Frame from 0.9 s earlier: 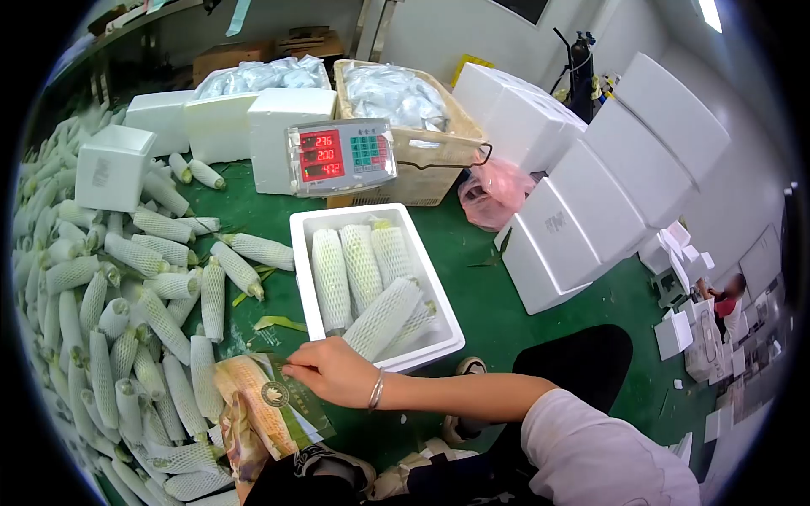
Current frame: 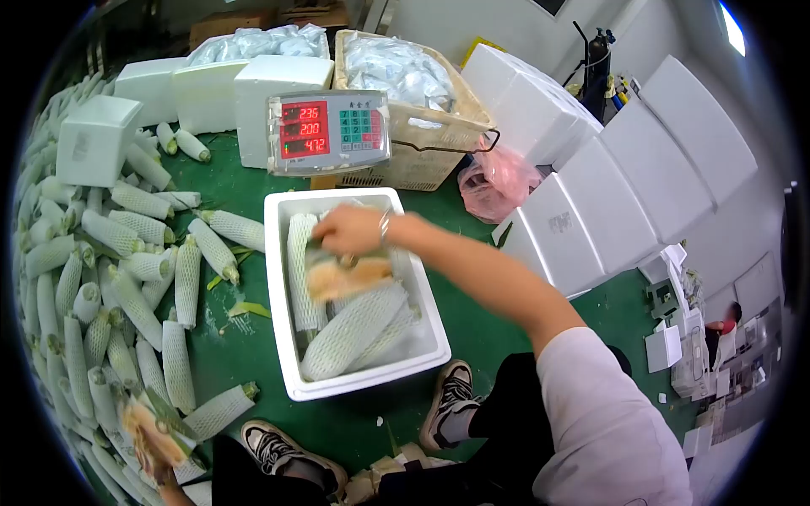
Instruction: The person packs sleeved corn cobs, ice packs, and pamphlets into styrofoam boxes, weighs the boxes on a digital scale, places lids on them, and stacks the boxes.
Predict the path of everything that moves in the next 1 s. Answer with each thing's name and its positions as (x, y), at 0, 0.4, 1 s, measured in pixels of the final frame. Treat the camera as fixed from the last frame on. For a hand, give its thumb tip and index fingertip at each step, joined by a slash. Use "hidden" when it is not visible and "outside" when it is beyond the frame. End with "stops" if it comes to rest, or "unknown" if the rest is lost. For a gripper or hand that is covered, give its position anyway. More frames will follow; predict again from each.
green and orange corn pamphlet: (347, 269) (317, 304) (337, 324)
left hand: (159, 378)/(155, 370) (170, 345)/(161, 338) (167, 333)/(154, 329)
right hand: (330, 243)/(327, 237) (340, 281)/(311, 249) (374, 80)/(385, 51)

